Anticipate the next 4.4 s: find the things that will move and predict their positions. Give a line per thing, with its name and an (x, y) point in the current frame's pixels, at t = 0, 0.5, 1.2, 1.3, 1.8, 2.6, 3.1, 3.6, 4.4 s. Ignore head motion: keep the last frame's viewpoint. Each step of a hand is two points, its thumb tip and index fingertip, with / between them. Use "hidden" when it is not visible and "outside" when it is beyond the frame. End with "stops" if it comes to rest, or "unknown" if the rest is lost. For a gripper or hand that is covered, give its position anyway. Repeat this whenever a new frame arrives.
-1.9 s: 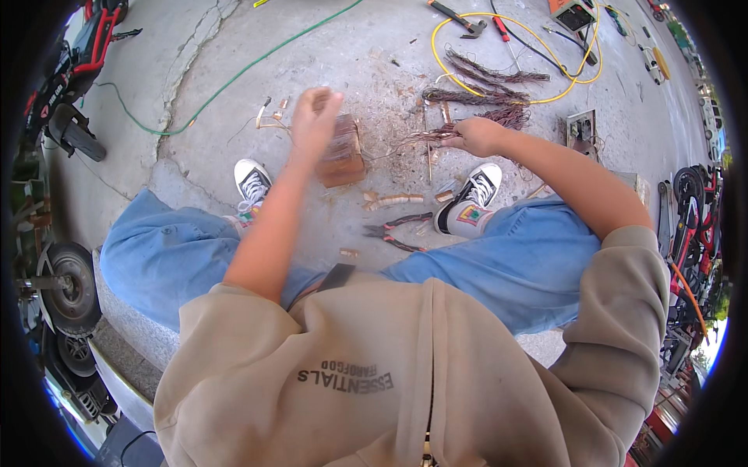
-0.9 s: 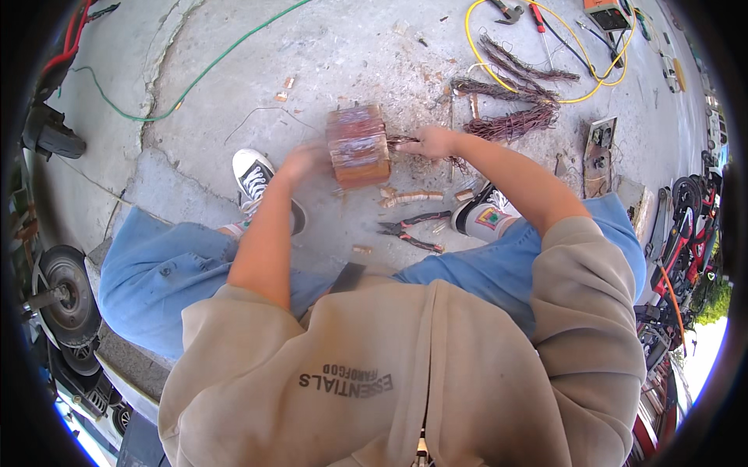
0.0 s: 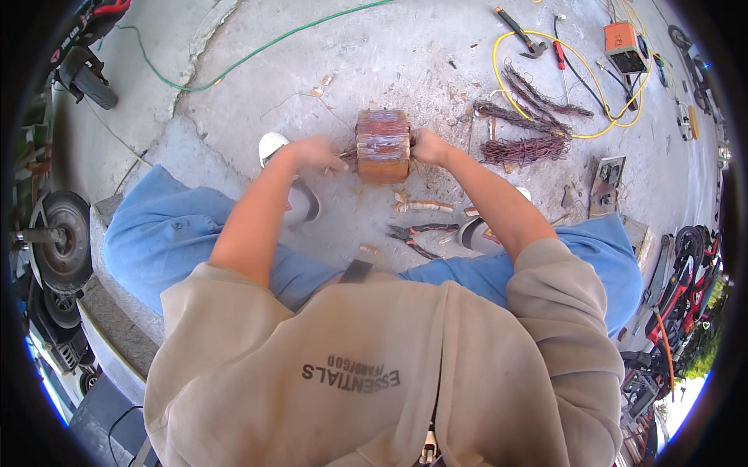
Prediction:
bundle of copper wire with white sleeving: (353, 155) (328, 143) (440, 71) (467, 105) (443, 174) (416, 151) (354, 150) (306, 131) (397, 73)
left hand: (343, 160)/(335, 163) (313, 151)/(304, 152) (365, 37)/(353, 15) (351, 64)/(342, 55) (359, 148)/(364, 141) (365, 153)/(373, 150) (361, 154)/(365, 152) (292, 130)/(294, 123) (333, 96)/(325, 124)
right hand: (402, 152)/(400, 148) (370, 124)/(368, 108) (415, 83)/(428, 89) (445, 113)/(457, 113) (436, 187)/(444, 181) (414, 163)/(419, 159) (405, 152)/(400, 150) (398, 105)/(397, 90) (386, 30)/(380, 56)

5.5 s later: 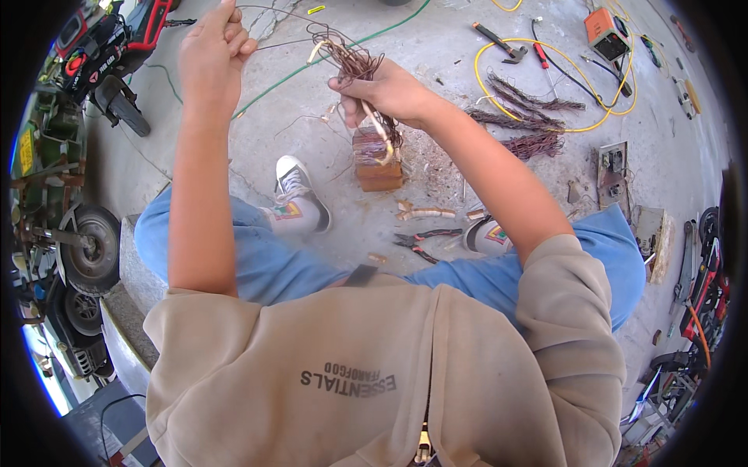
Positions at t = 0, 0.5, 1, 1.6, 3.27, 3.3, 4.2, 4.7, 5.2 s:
bundle of copper wire with white sleeving: (365, 84) (464, 41) (447, 58) (481, 139) (474, 112) (473, 113) (502, 117) (422, 153) (334, 153)
left hand: (234, 1)/(242, 15) (409, 46)/(438, 61) (461, 77)/(462, 76) (482, 166)/(467, 160) (459, 107)/(455, 100) (460, 104)/(454, 98) (365, 91)/(357, 86) (353, 157)/(357, 158) (321, 148)/(321, 153)
right hand: (329, 84)/(338, 92) (447, 24)/(449, 26) (438, 53)/(447, 48) (499, 136)/(473, 116) (476, 128)/(488, 131) (469, 134)/(480, 144) (502, 121)/(504, 119) (416, 160)/(418, 160) (409, 127)/(411, 121)

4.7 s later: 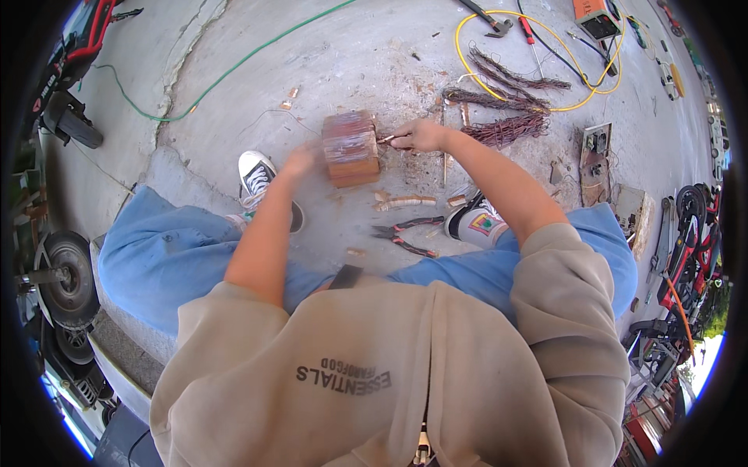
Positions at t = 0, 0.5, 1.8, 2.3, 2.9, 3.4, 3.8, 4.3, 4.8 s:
bundle of copper wire with white sleeving: (397, 138) (300, 145) (344, 17) (381, 36) (417, 110) (388, 136) (392, 140) (382, 145) (253, 137)
left hand: (321, 146)/(325, 146) (285, 141)/(285, 146) (238, 77)/(225, 109) (305, 36)/(306, 45) (315, 155)/(317, 148) (332, 159)/(336, 148) (333, 154)/(339, 146) (312, 146)/(315, 154) (223, 131)/(227, 133)
right hand: (391, 146)/(392, 144) (382, 111)/(383, 103) outside (345, 62)/(360, 69) (434, 86)/(427, 96) (397, 116)/(387, 124) (374, 139)/(369, 140) (382, 143)/(387, 154) (347, 107)/(353, 84)

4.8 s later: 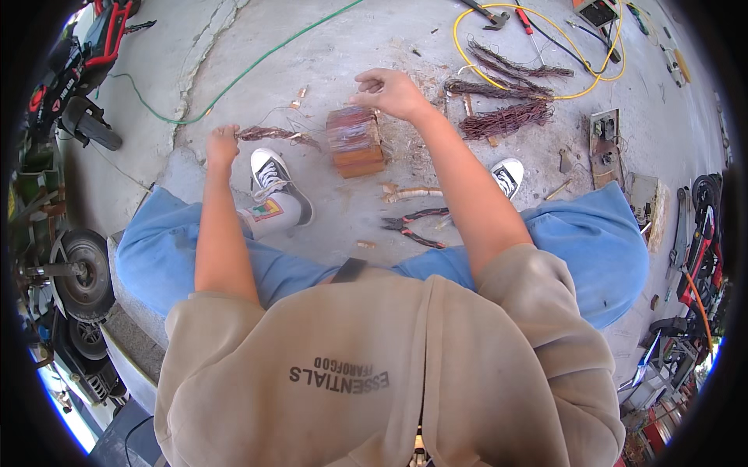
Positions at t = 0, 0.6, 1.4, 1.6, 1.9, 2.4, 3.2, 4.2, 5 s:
bundle of copper wire with white sleeving: (264, 134) (467, 4) (462, 47) (476, 89) (413, 107) (400, 119) (394, 130) outside (233, 64)
left hand: (235, 129)/(239, 132) (323, 107)/(326, 128) (272, 57)/(281, 65) (315, 133)/(315, 133) (328, 156)/(333, 146) (345, 150)/(351, 147) (316, 148)/(319, 147) (275, 101)/(282, 129) (245, 21)/(273, 67)
right hand: (348, 99)/(354, 79) outside (445, 45)/(435, 62) (463, 87)/(450, 93) (405, 105)/(405, 117) (379, 118)/(371, 129) (395, 93)/(399, 96) outside (265, 118)/(273, 117)

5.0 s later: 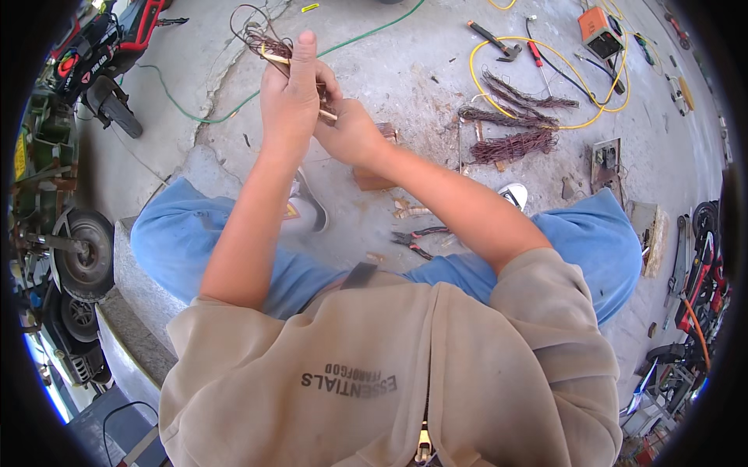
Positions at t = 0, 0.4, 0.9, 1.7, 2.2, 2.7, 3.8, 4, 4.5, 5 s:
copper-wound toroidal transformer core: (374, 163) (374, 163) (374, 163) (374, 163) (374, 163) (373, 149) (373, 149) (379, 148) stops
bundle of copper wire with white sleeving: (284, 65) (336, 51) (317, 108) (319, 189) (348, 167) (405, 163) (416, 157) (460, 141) (481, 74) (459, 82)
left hand: (309, 28)/(322, 73) (360, 42)/(345, 78) (321, 125)/(318, 119) (315, 206)/(322, 184) (340, 176)/(350, 159) (352, 169)/(356, 167) (359, 162)/(365, 164) (345, 144)/(348, 149) (424, 130)/(421, 148) (406, 127)/(403, 140)
right hand: (302, 119)/(307, 121) (300, 137)/(311, 141) (313, 155)/(308, 135) (406, 117)/(407, 122) (404, 151)/(402, 155) (394, 155)/(388, 155) (396, 156)/(396, 157) (457, 125)/(460, 133) (477, 45)/(479, 63) (454, 44)/(447, 65)

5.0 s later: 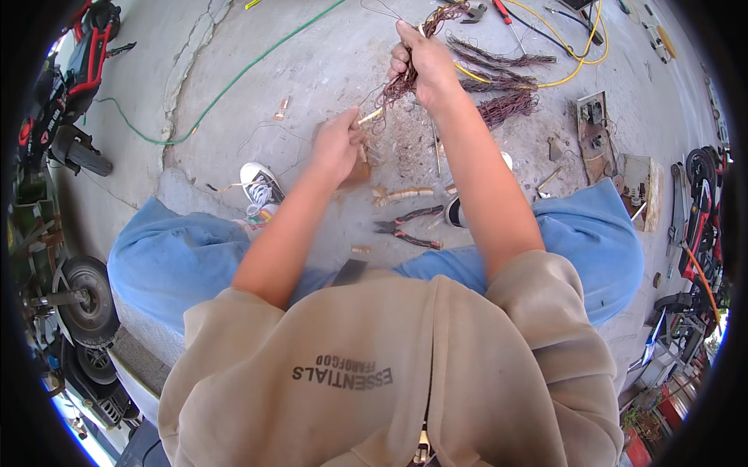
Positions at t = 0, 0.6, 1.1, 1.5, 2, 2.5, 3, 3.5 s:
copper-wound toroidal transformer core: (351, 161) (354, 150) (328, 147) (315, 161) (309, 164) (347, 147) (362, 153) (363, 152)
bundle of copper wire with white sleeving: (415, 56) (420, 86) (411, 193) (372, 148) (365, 158) (461, 130) (464, 151) (436, 149)
left hand: (366, 114)/(365, 130) (355, 175)/(332, 120) (319, 152)/(295, 116) (303, 174)/(291, 154) (300, 172)/(292, 158) (359, 162)/(310, 135) (330, 148)/(339, 148) (334, 130)/(330, 147)
right hand: (403, 15)/(399, 40) (402, 94)/(418, 98) (407, 204)/(416, 197) (350, 157)/(376, 162) (340, 162)/(366, 168) (448, 148)/(464, 148) (451, 158)/(467, 159) (414, 154)/(435, 162)

